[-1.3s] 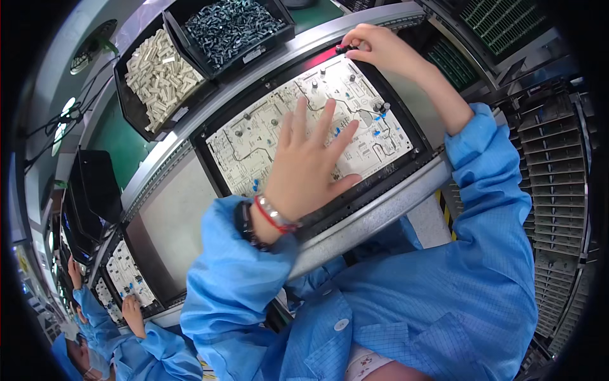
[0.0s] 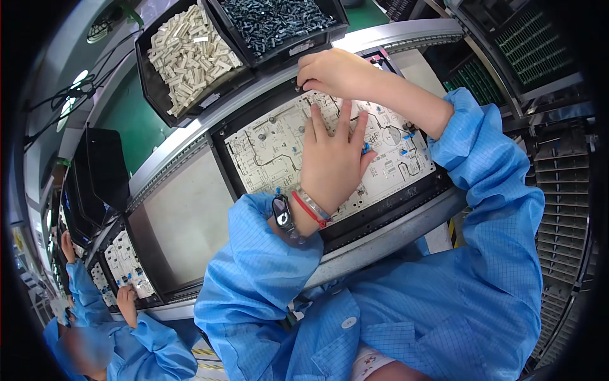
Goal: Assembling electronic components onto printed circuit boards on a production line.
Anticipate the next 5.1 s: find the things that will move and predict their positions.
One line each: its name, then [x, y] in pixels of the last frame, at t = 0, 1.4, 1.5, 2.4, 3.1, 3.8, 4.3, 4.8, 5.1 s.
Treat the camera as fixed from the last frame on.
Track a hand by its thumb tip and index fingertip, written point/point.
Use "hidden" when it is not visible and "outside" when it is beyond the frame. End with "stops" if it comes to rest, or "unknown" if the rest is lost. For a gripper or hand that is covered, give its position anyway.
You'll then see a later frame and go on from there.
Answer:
black carrier tray with white circuit board: [328, 148] [331, 161] [331, 161] [345, 168] [345, 162] [356, 164] stops
small black capacitor: hidden hidden hidden hidden hidden hidden hidden [374, 41] [363, 113]
left hand: [372, 154]/[363, 115] [294, 264]/[298, 240] [291, 263]/[297, 240] [267, 153]/[272, 134] [252, 159]/[257, 146] [247, 59]/[253, 60] [254, 61]/[263, 59] [271, 56]/[272, 52] [251, 78]/[258, 63]
right hand: [306, 87]/[306, 84] [442, 192]/[431, 179] [441, 186]/[434, 176] [317, 100]/[303, 93] [393, 63]/[399, 61] [334, 17]/[332, 16] [349, 10]/[350, 4] [377, 36]/[362, 28] [370, 106]/[358, 101]

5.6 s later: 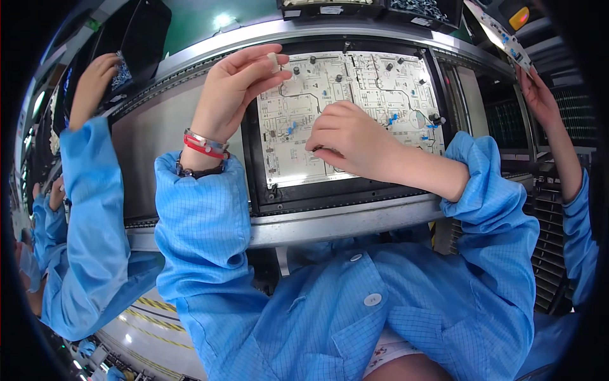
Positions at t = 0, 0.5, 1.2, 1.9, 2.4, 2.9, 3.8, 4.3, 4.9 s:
white plastic connector: [273, 62] [294, 67] [323, 94] [344, 95] [327, 90] [331, 98] [326, 95] stops
small black capacitor: hidden hidden hidden hidden [422, 49] [434, 61] [409, 143] [390, 144] [385, 136]
left hand: [268, 59]/[277, 50] [288, 65]/[296, 53] [318, 118]/[326, 88] [336, 95]/[346, 82] [319, 87]/[321, 81] [329, 111]/[333, 90] [380, 2]/outside outside [406, 15]/[401, 12]
right hand: [321, 154]/[314, 149] [326, 160]/[311, 153] [423, 46]/[423, 40] [418, 53]/[418, 53] [425, 57]/[431, 55] [439, 70]/[436, 58] [409, 151]/[407, 143] [397, 152]/[397, 146] [454, 81]/[449, 63]

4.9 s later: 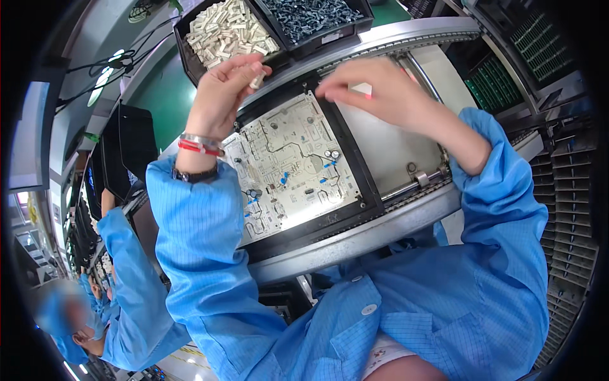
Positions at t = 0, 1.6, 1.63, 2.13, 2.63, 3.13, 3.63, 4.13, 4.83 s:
white plastic connector: [258, 79] [321, 125] [320, 125] [320, 123] [313, 124] hidden hidden hidden hidden
left hand: [257, 66]/[262, 57] [190, 268]/[189, 255] [191, 268]/[190, 255] [215, 271]/[215, 261] [211, 276]/[212, 265] [197, 301]/[199, 294] [205, 301]/[212, 299] [197, 313]/[207, 312] [209, 335]/[206, 332]
right hand: [332, 104]/[319, 86] [332, 131]/[321, 126] [332, 130]/[321, 125] [332, 128]/[314, 114] [326, 128]/[307, 116] [327, 110]/[315, 108] [364, 200]/[342, 193] [315, 305]/[316, 306] [315, 314]/[322, 315]

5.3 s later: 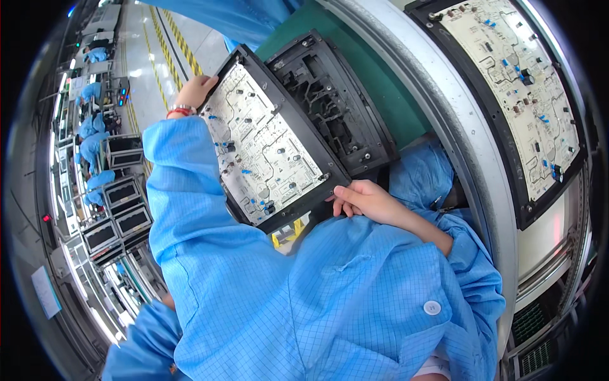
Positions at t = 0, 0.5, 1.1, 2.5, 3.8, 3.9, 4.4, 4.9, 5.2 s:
black carrier tray with white circuit board: [252, 141] [267, 126] [545, 286] [540, 262] stops
white plastic connector: hidden hidden hidden hidden [544, 199] [545, 199] [543, 238] [535, 240] [534, 239]
small black capacitor: hidden hidden hidden hidden [532, 255] [532, 254] [540, 269] stops
left hand: [218, 77]/[213, 81] [140, 40]/[148, 35] [576, 192]/[567, 174] [582, 165]/[584, 167] [553, 208]/[553, 205] [553, 211]/[554, 207] [546, 244]/[552, 241] [537, 252]/[544, 252] [536, 251]/[542, 251]
right hand: [334, 190]/[334, 208] [463, 228]/[445, 237] [567, 315]/[568, 302] [558, 253]/[576, 245] [517, 252]/[521, 249] [517, 252]/[520, 249] [576, 251]/[583, 244] [586, 219]/[585, 218] [588, 214]/[587, 212]

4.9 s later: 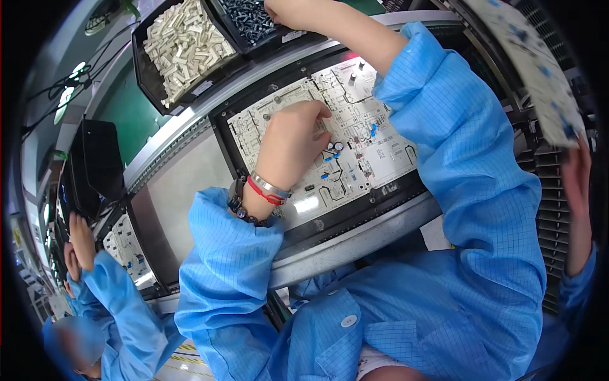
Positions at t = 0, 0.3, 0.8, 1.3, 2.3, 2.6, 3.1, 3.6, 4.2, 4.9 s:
black carrier tray with white circuit board: [335, 138] [335, 138] [335, 138] [335, 138] [335, 138] [335, 138] [335, 138] [335, 138] [335, 138] [303, 150]
white plastic connector: [324, 123] [326, 122] [319, 129] [312, 135] [306, 134] [306, 136] [298, 138] stops
small black capacitor: hidden hidden hidden [376, 92] [382, 94] [383, 94] [370, 123] [367, 135] [360, 159] [373, 154]
left hand: [326, 134]/[324, 118] [326, 133]/[325, 119] [323, 136]/[320, 132] [306, 142]/[312, 127] [302, 145]/[305, 124] [303, 147]/[306, 127] [300, 149]/[303, 134] [227, 77]/[230, 64] [198, 65]/[202, 59] [240, 51]/[245, 44]
right hand: [279, 14]/[282, 14] [275, 10]/[276, 9] outside [379, 98]/[371, 93] [383, 101]/[380, 93] [384, 100]/[381, 94] [378, 127]/[369, 121] [374, 141]/[369, 134] [367, 162]/[368, 158] [401, 100]/[401, 86]

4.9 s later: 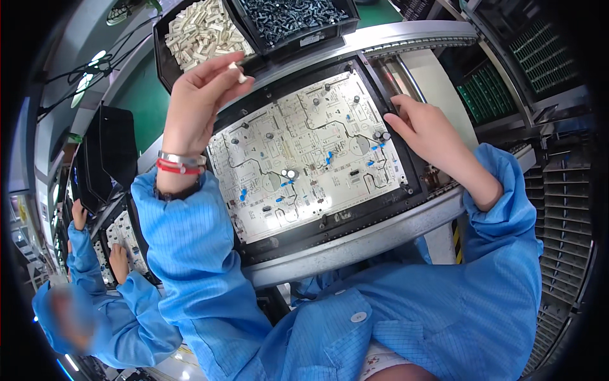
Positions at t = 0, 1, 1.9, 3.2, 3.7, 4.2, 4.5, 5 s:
black carrier tray with white circuit board: [295, 160] [246, 182] stops
black carrier tray with white circuit board: hidden hidden hidden hidden [227, 354] [251, 371] [268, 354] [268, 366]
white plastic connector: [238, 72] [362, 119] [358, 123] [286, 200] hidden hidden hidden hidden
left hand: [233, 68]/[240, 59] [354, 126]/[354, 114] [356, 131]/[357, 121] [455, 337]/[445, 333] [366, 357]/[356, 354] [216, 327]/[213, 324] [241, 331]/[238, 331] [220, 353]/[220, 352]
right hand: [390, 117]/[393, 103] [387, 121]/[378, 104] [394, 120]/[384, 104] [380, 276]/[362, 284] [340, 292]/[329, 292] [320, 301]/[320, 292] [315, 298]/[320, 292] [325, 293]/[323, 285]

